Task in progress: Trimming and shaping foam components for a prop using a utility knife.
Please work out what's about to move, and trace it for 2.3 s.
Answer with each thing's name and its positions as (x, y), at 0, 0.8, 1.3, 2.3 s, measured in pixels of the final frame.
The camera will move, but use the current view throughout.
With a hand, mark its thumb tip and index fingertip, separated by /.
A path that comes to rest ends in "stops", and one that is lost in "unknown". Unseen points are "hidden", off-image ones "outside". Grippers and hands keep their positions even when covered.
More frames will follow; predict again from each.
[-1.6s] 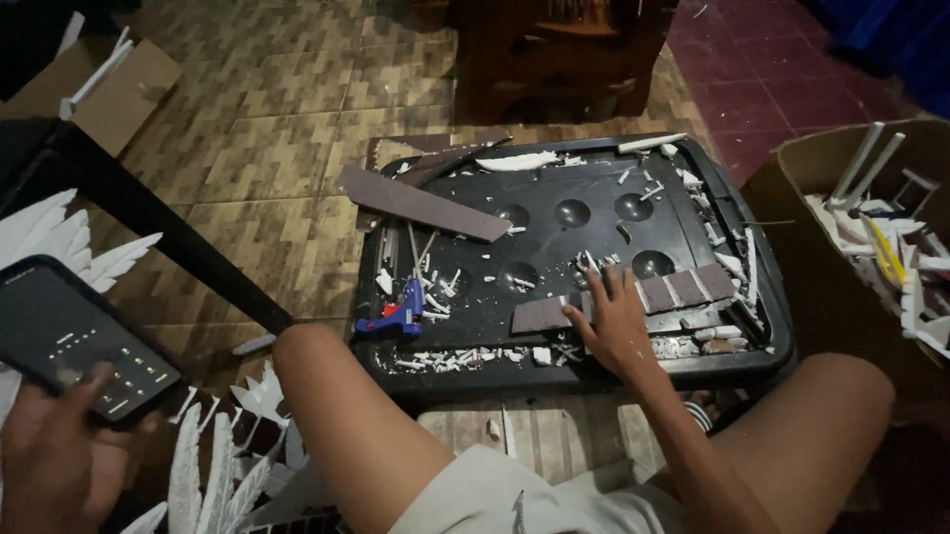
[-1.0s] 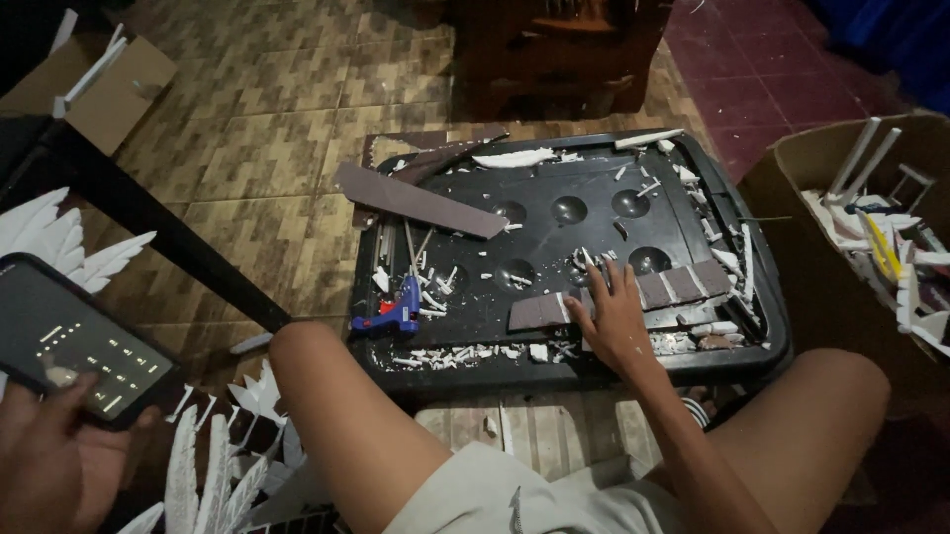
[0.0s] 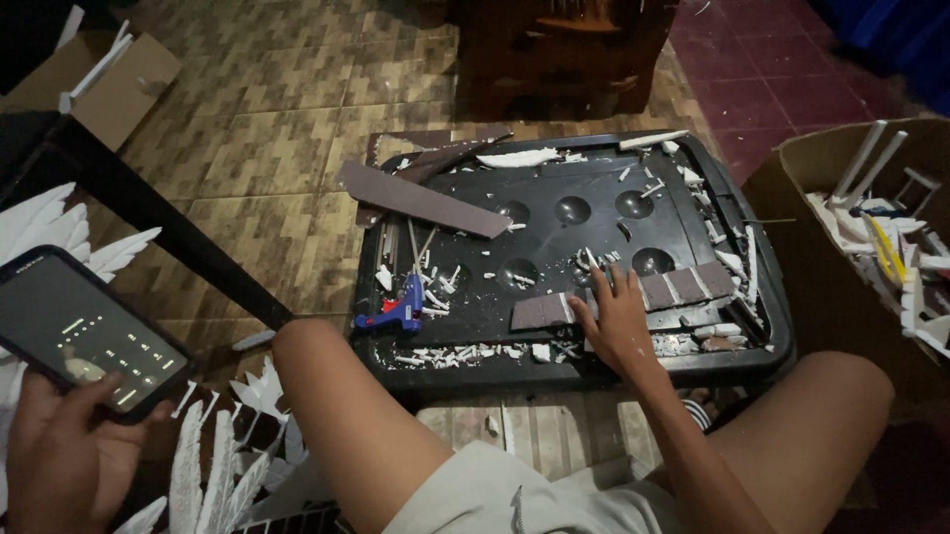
left hand: (106, 386)/(84, 345) (128, 383)/(87, 343) (140, 390)/(89, 345) (142, 384)/(79, 345)

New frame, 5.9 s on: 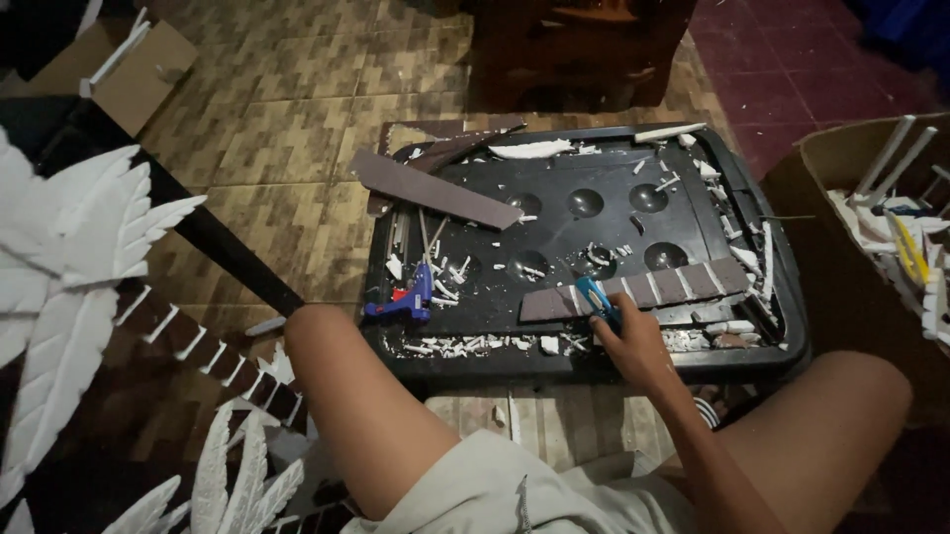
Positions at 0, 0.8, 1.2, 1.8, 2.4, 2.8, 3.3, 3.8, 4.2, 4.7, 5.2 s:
blue utility knife: (598, 300) (601, 300) (600, 300) (594, 302) (583, 311) (570, 315) (568, 314) (565, 319) (567, 327) (569, 338) (566, 343)
right hand: (594, 322)/(602, 305) (598, 319)/(605, 306) (597, 321)/(607, 306) (598, 326)/(602, 313) (592, 338)/(590, 302) (577, 342)/(569, 307) (572, 343)/(566, 311) (576, 347)/(570, 319) (579, 354)/(569, 327) (586, 378)/(571, 331) (569, 384)/(570, 340)

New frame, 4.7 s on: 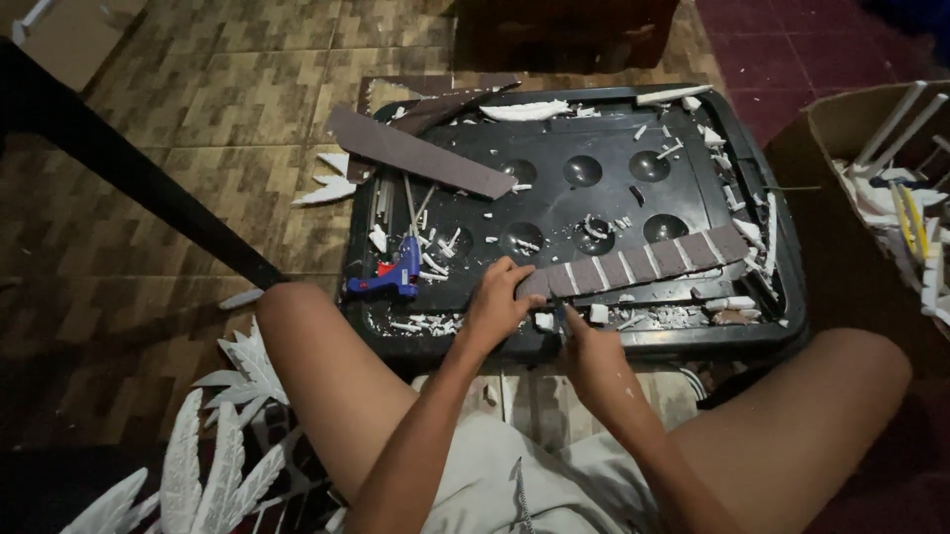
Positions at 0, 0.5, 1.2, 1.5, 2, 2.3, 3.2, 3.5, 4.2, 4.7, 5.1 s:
blue utility knife: (561, 317) (558, 323) (558, 323) (557, 327) (557, 329) (560, 330) (586, 341) (551, 314) (557, 314) (548, 300) (545, 295)
right hand: (578, 358)/(563, 310) (561, 365)/(562, 319) (560, 365)/(562, 323) (556, 364)/(561, 322) (556, 361)/(561, 322) (561, 358)/(565, 320) (582, 361)/(591, 326) (554, 355)/(555, 309) (562, 348)/(563, 318) (555, 346)/(554, 305) (552, 339)/(553, 305)

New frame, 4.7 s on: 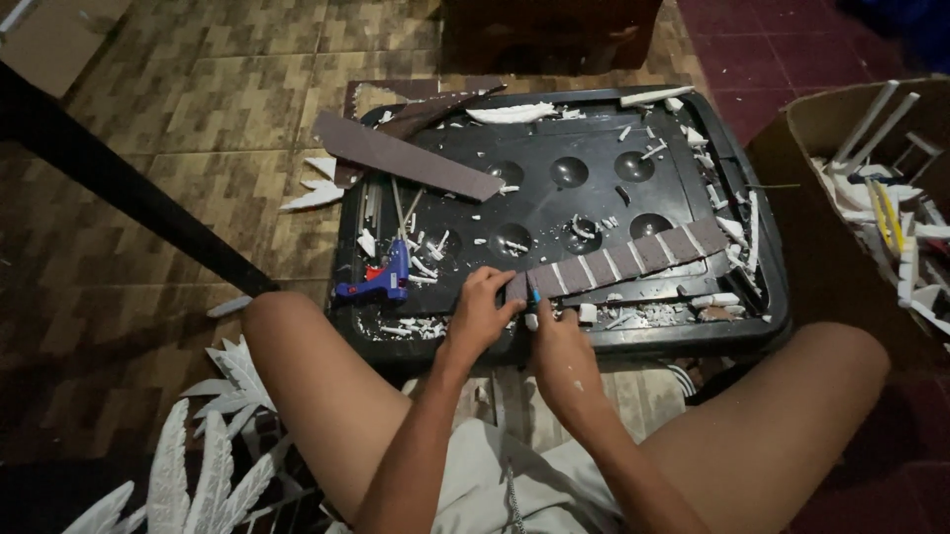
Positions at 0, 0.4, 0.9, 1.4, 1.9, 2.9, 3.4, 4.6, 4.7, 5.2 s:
right hand: (544, 345)/(542, 305) (541, 338)/(541, 305) (532, 314)/(541, 300) (529, 305)/(536, 306) (530, 319)/(535, 309) (538, 367)/(551, 322) (558, 349)/(555, 305) (548, 329)/(543, 309) (550, 332)/(544, 314) (555, 348)/(551, 321)

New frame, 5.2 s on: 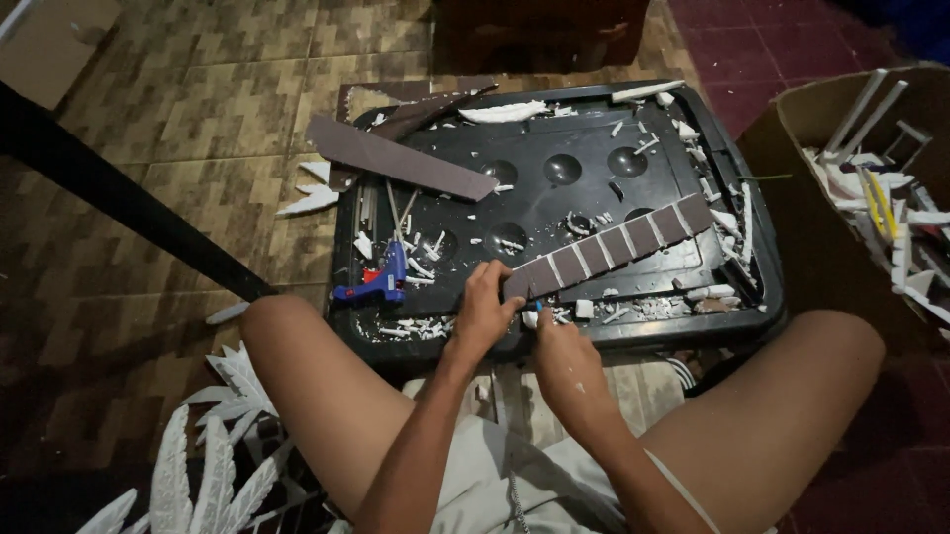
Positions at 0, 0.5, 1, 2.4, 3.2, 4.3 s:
blue utility knife: (539, 309) (541, 312) (540, 316) (564, 314) (554, 301) (553, 305)
right hand: (552, 346)/(548, 320) (550, 349)/(547, 320) (551, 354)/(549, 321) (549, 335)/(565, 305) (555, 319)/(548, 308) (556, 321)/(554, 317)

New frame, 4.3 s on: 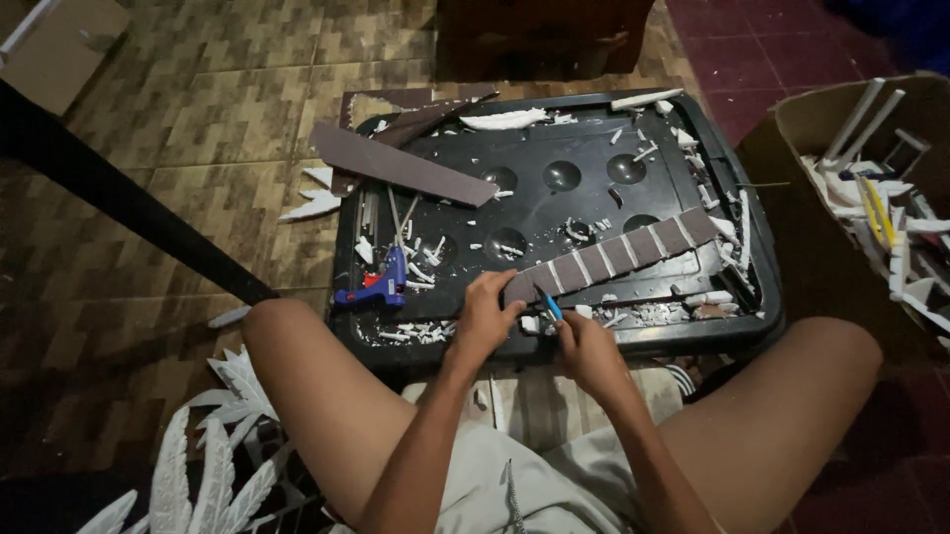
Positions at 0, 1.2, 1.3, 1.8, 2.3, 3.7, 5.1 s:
blue utility knife: (552, 309) (567, 331) (562, 331) (559, 331) (559, 333) (567, 336) (557, 339)
right hand: (555, 325)/(554, 320) (574, 352)/(565, 336) (568, 349)/(563, 337) (565, 347)/(560, 344) (568, 342)/(561, 362) (582, 334)/(575, 350) (570, 339)/(558, 351)

